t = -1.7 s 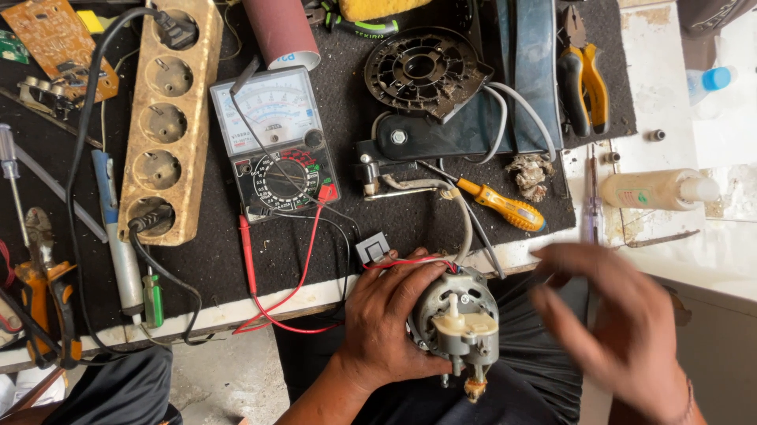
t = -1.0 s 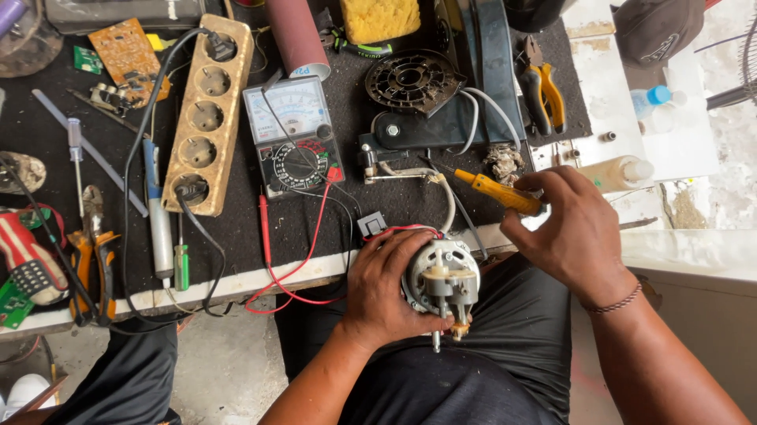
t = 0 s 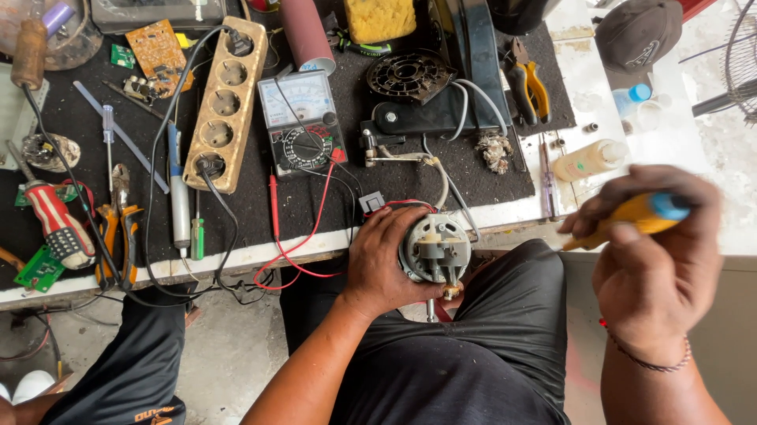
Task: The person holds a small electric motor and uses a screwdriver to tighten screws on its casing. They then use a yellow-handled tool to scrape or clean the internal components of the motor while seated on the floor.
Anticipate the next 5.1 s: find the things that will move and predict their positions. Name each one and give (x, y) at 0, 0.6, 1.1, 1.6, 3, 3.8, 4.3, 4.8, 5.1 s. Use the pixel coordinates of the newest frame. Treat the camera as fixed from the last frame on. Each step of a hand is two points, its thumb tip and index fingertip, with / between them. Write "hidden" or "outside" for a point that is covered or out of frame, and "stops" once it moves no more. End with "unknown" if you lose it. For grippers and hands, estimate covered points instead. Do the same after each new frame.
yellow screwdriver with blue end cap: (615, 224) (484, 263) (481, 261) (473, 258) (474, 256) (567, 193) (524, 174) (516, 176) (502, 186)
right hand: (610, 229)/(630, 185) (453, 267)/(445, 240) (450, 273)/(445, 239) (446, 271)/(446, 239) (445, 269)/(446, 239) (607, 194)/(627, 182) (560, 197)/(581, 177) (547, 204)/(571, 183) (535, 226)/(559, 204)

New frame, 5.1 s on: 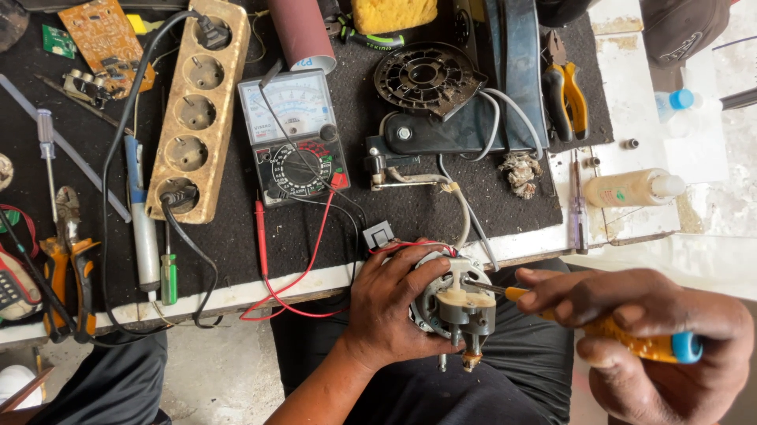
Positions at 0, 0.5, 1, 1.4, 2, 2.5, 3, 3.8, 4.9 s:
yellow screwdriver with blue end cap: (585, 319) (580, 321) (560, 318) (555, 316) (559, 321) (555, 309) (560, 310) (564, 311) (562, 343)
right hand: (608, 343)/(643, 320) (600, 370)/(637, 302) (583, 367)/(605, 310) (578, 364)/(602, 294) (556, 367)/(588, 287) (580, 366)/(584, 277) (569, 356)/(599, 274) (564, 342)/(603, 254) (545, 358)/(568, 307)

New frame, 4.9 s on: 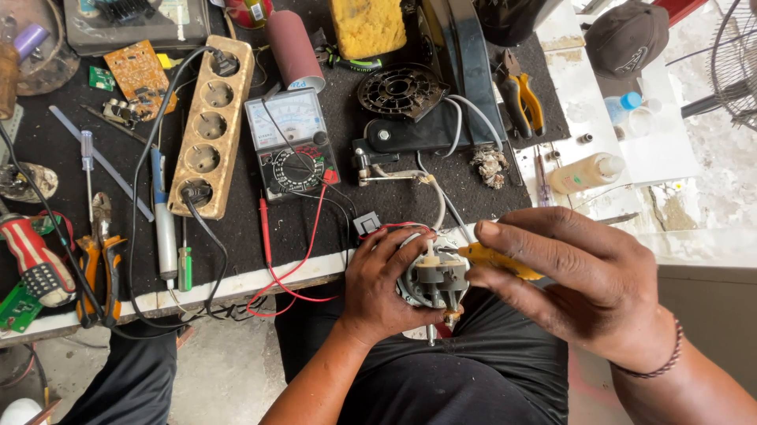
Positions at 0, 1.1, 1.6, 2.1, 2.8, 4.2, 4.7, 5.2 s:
yellow screwdriver with blue end cap: (493, 257) (491, 241) (497, 242) (493, 250) (626, 278) hidden hidden (528, 274)
right hand: (486, 277)/(490, 223) (478, 270)/(491, 198) (479, 268)/(489, 189) (483, 269)/(477, 200) (611, 265)/(735, 195) unknown

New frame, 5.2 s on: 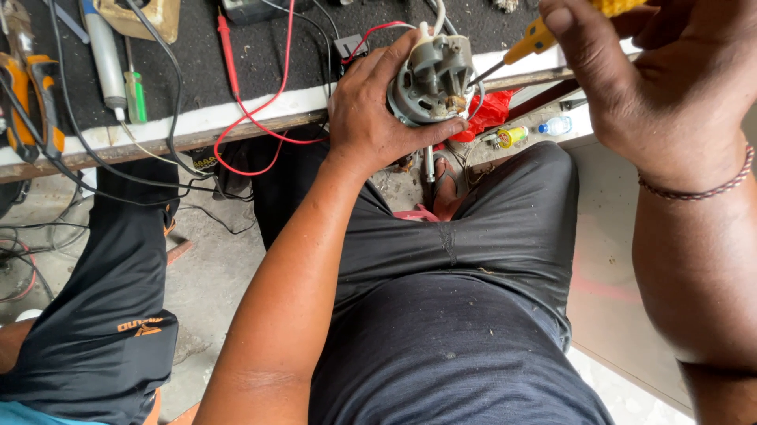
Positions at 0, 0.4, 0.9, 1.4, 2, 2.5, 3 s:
yellow screwdriver with blue end cap: (551, 29) (548, 14) outside outside outside outside (541, 11)
right hand: (555, 1)/outside (566, 2)/outside outside outside (539, 5)/outside outside (545, 14)/outside

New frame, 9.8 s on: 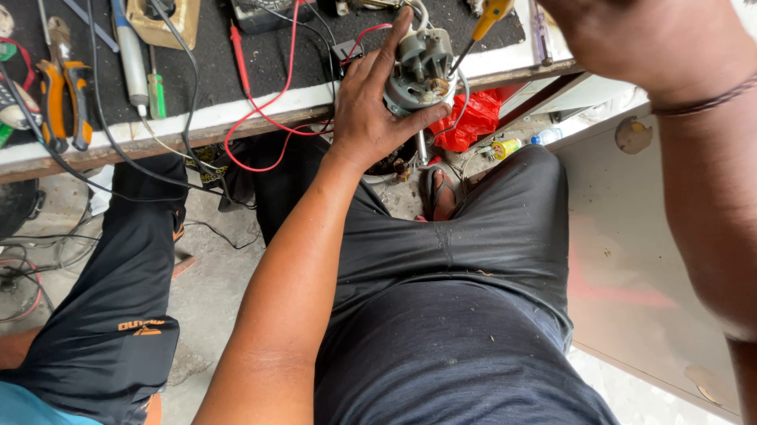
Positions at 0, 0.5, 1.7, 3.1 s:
small gray electric motor: (421, 73) (419, 68) (413, 59) (421, 63)
yellow screwdriver with blue end cap: hidden (504, 2) outside outside
left hand: (451, 112)/(403, 17) (446, 111)/(401, 13) (441, 99)/outside (446, 104)/(402, 4)

